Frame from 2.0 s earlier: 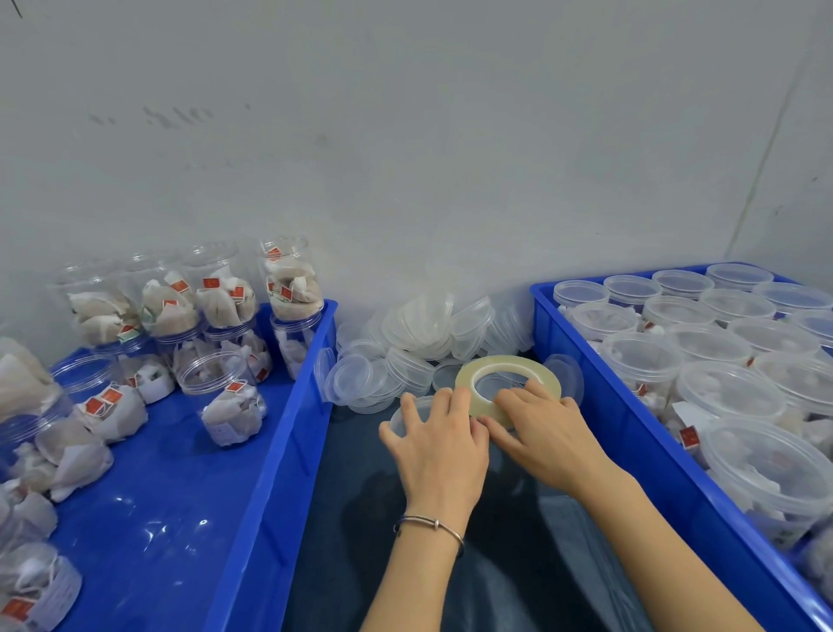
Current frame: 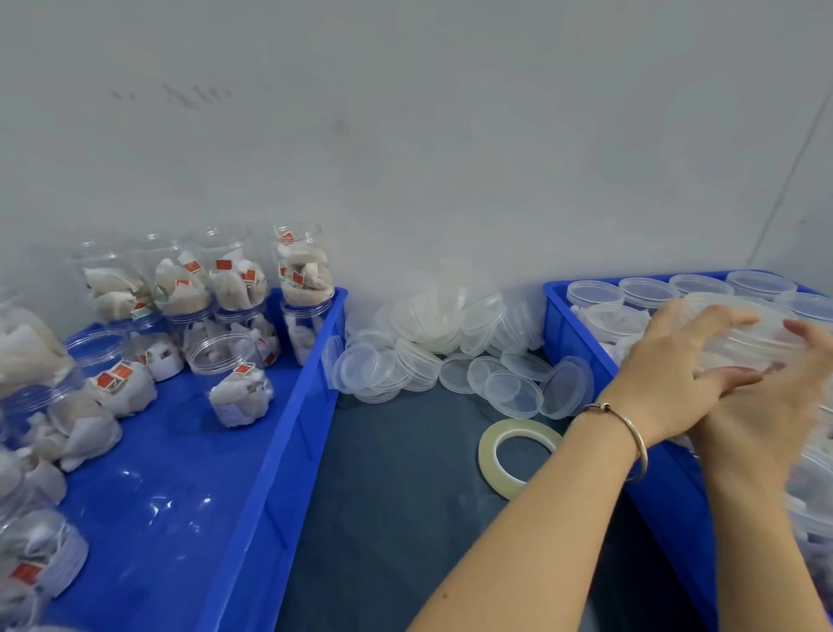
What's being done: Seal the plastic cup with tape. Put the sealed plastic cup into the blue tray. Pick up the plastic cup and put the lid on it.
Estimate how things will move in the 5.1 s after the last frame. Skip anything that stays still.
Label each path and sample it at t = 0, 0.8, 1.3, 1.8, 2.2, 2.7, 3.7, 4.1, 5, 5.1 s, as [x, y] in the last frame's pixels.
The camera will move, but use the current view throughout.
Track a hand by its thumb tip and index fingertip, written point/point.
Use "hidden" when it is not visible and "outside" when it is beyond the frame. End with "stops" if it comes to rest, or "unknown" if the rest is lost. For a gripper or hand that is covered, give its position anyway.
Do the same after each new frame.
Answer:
lidded clear cup of tea bags: hidden [653, 346] [681, 363] [655, 351] [688, 324] [706, 309] stops
clear plastic cup of tea bags: [232, 381] [232, 381] [232, 381] [232, 381] [232, 381] [232, 381] [240, 344] [393, 351] [451, 456] [450, 461]

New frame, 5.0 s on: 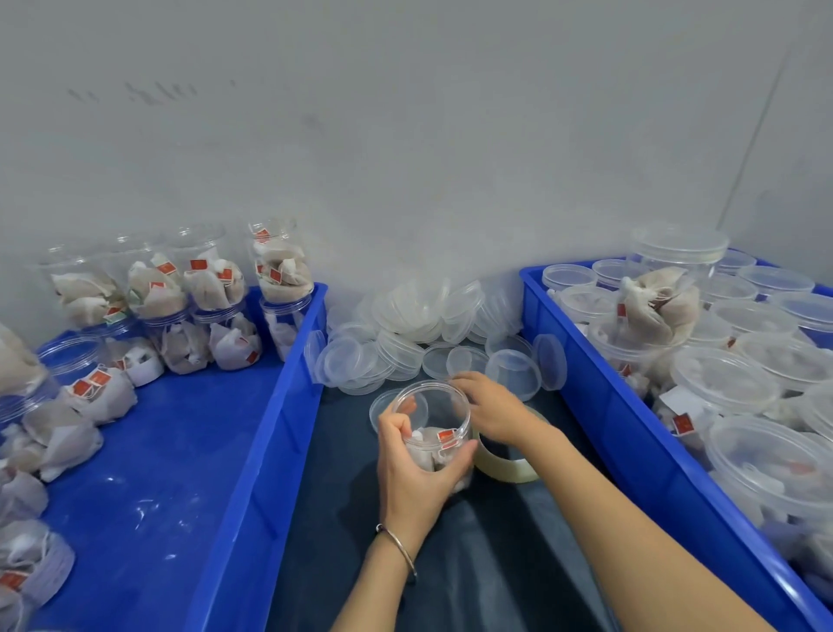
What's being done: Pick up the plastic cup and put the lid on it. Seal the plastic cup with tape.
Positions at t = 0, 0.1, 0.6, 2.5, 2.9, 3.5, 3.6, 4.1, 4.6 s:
roll of clear yellowish tape: [510, 447] [510, 447] [510, 447] [510, 447] [510, 447] [512, 433] [513, 421] [497, 388] [499, 383]
clear plastic cup of tea bags: [433, 439] [433, 444] [421, 455] hidden hidden [428, 436] [428, 436] [437, 434] [437, 434]
round translucent plastic lid: [394, 412] [395, 411] [409, 412] hidden hidden [424, 406] [424, 406] [427, 401] [430, 396]
left hand: [477, 449]/[418, 432] [475, 455]/[415, 435] [458, 472]/[402, 442] unknown
right hand: [450, 402]/[437, 381] [452, 416]/[427, 373] [415, 416]/[427, 413] [381, 444]/[366, 417] [365, 420]/[364, 398] [484, 458]/[503, 458] [490, 423]/[504, 442] [480, 399]/[501, 435] [486, 410]/[486, 429]

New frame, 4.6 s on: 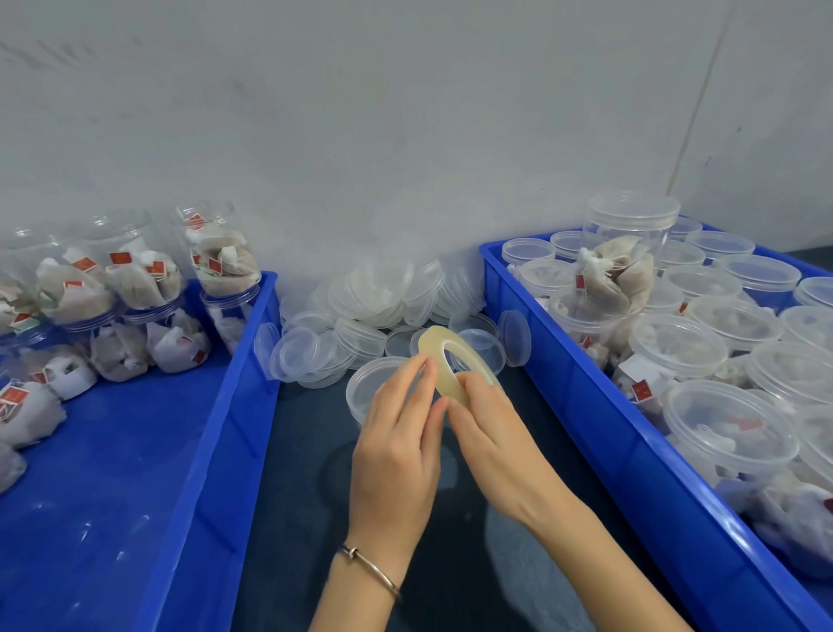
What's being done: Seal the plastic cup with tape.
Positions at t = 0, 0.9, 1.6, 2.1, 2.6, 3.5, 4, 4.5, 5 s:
roll of clear yellowish tape: [458, 367] [468, 373] [461, 350] [505, 382] [495, 364] [451, 350] [460, 357] [490, 355] [473, 357]
clear plastic cup of tea bags: [388, 420] [388, 420] [388, 420] [388, 420] [388, 420] [362, 405] [367, 402] [385, 443] [399, 457]
round translucent plastic lid: [384, 388] [384, 388] [384, 388] [384, 388] [384, 388] [381, 379] [376, 377] [391, 396] [409, 401]
left hand: [442, 398]/[429, 361] [435, 377]/[429, 393] [429, 355]/[413, 362] [355, 459]/[353, 469] [355, 443]/[347, 458] [359, 415]/[359, 377] [443, 405]/[363, 363] [422, 447]/[389, 380] [411, 457]/[410, 364]
right hand: [448, 396]/[449, 415] [445, 396]/[443, 389] [458, 384]/[452, 377] [477, 413]/[515, 419] [471, 394]/[502, 397] [434, 376]/[457, 382] [446, 387]/[457, 394] [488, 393]/[509, 390] [459, 382]/[477, 383]

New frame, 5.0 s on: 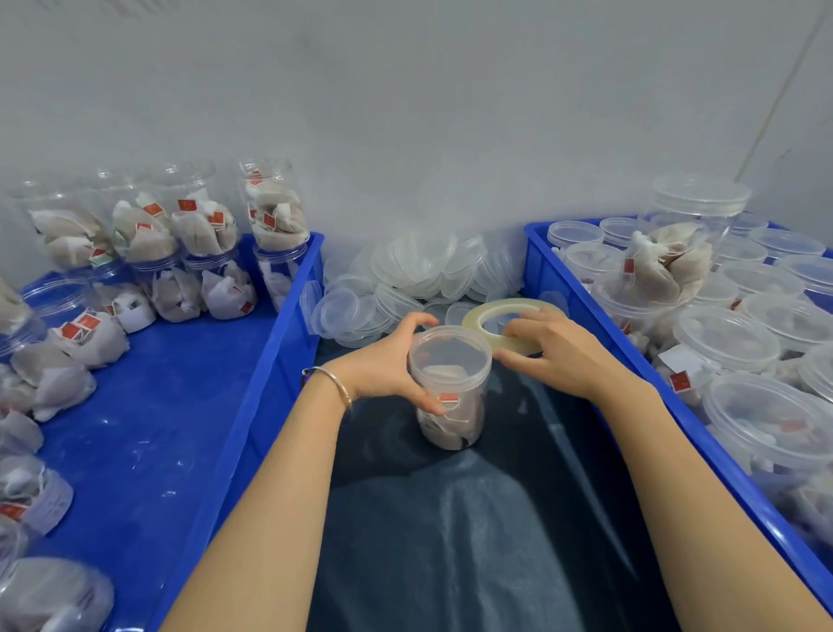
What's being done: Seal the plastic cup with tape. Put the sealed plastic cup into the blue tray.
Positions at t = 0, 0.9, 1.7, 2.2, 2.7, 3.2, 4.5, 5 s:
roll of clear yellowish tape: [514, 326] [514, 320] [537, 338] [544, 343] [501, 369] [498, 381] stops
clear plastic cup of tea bags: [450, 391] [444, 387] [448, 384] [451, 380] [402, 356] [584, 216] [657, 243] [657, 243]
round translucent plastic lid: [450, 357] [442, 342] [445, 343] [485, 297] [532, 242] [580, 188] hidden hidden
left hand: [443, 415]/[448, 329] [480, 352]/[476, 337] [479, 339]/[476, 329] [481, 339]/[481, 332] [431, 347]/[429, 305] [621, 238]/[576, 157] [346, 270]/[331, 248] [130, 376]/[106, 369]
right hand: [496, 350]/[513, 355] [491, 345]/[520, 357] [494, 343]/[529, 373] [500, 334]/[522, 363] [467, 371]/[484, 374] [557, 279]/[629, 228] [431, 251]/[449, 207] [156, 387]/[141, 368]

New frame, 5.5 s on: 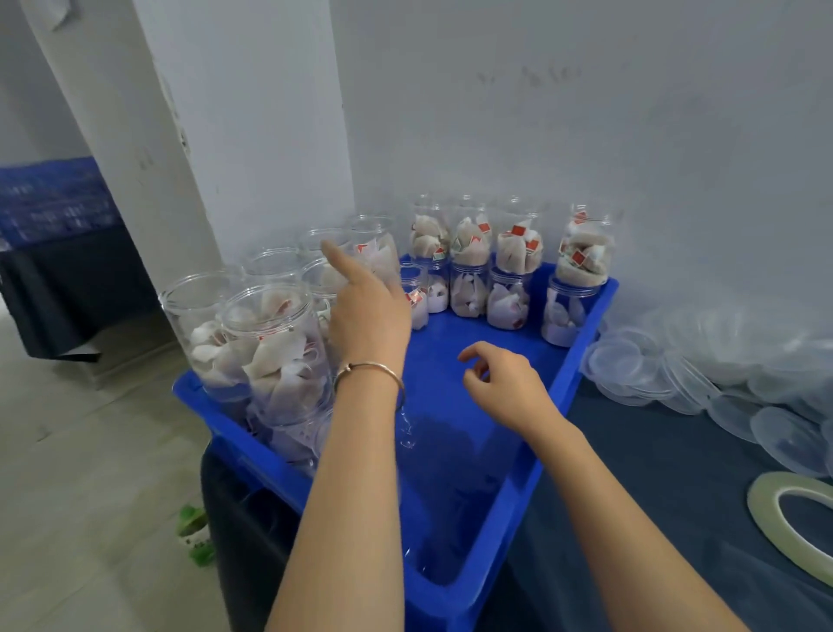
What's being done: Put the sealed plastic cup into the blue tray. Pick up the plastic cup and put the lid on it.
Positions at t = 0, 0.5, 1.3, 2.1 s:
clear plastic cup of tea bags: [336, 306] [418, 282] [711, 480] [731, 506]
round translucent plastic lid: [790, 439] [790, 439] [790, 439] outside
left hand: [380, 275]/[326, 243] [453, 268]/[449, 275] [758, 512]/[708, 468] [770, 552]/[733, 452]
right hand: [470, 368]/[458, 355] [446, 362]/[481, 295] outside [829, 468]/[820, 442]

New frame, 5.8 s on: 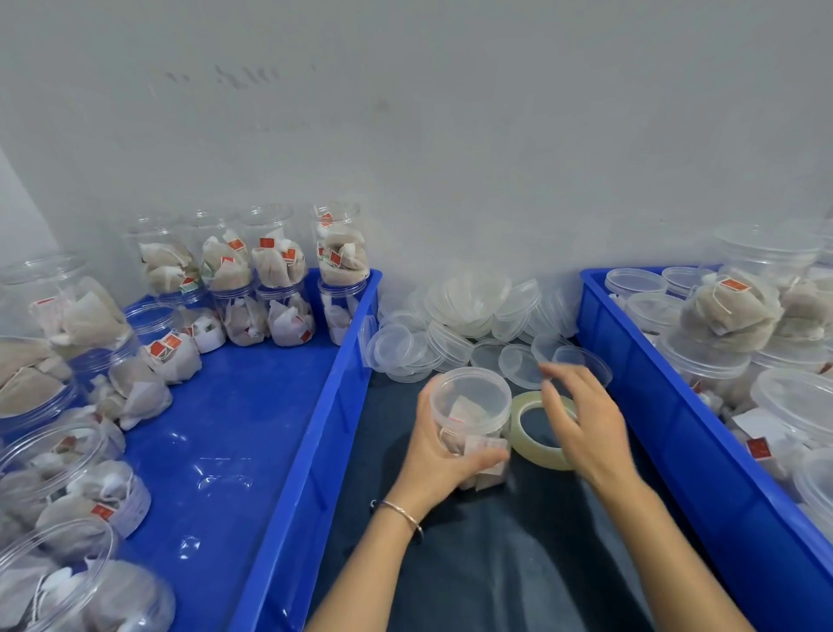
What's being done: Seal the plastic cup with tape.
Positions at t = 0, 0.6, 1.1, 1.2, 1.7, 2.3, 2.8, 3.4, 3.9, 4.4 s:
roll of clear yellowish tape: [549, 429] [550, 374] [559, 390] [562, 391] [575, 381] [572, 388] [603, 365] [591, 392] [584, 392] [548, 376]
left hand: [509, 457]/[457, 377] [538, 347]/[520, 315] [527, 365]/[525, 350] [524, 361]/[522, 352] [533, 349]/[519, 339] [534, 357]/[543, 362] [484, 351]/[479, 356] [439, 440]/[435, 430] [434, 435]/[426, 423] [437, 418]/[414, 400]
right hand: [530, 388]/[525, 367] [534, 376]/[550, 392] [543, 410]/[561, 409] [549, 414]/[565, 412] [554, 402]/[575, 400] [559, 407]/[570, 403] [591, 381]/[609, 412] [557, 429]/[592, 441] [549, 428]/[580, 437] [530, 402]/[550, 408]

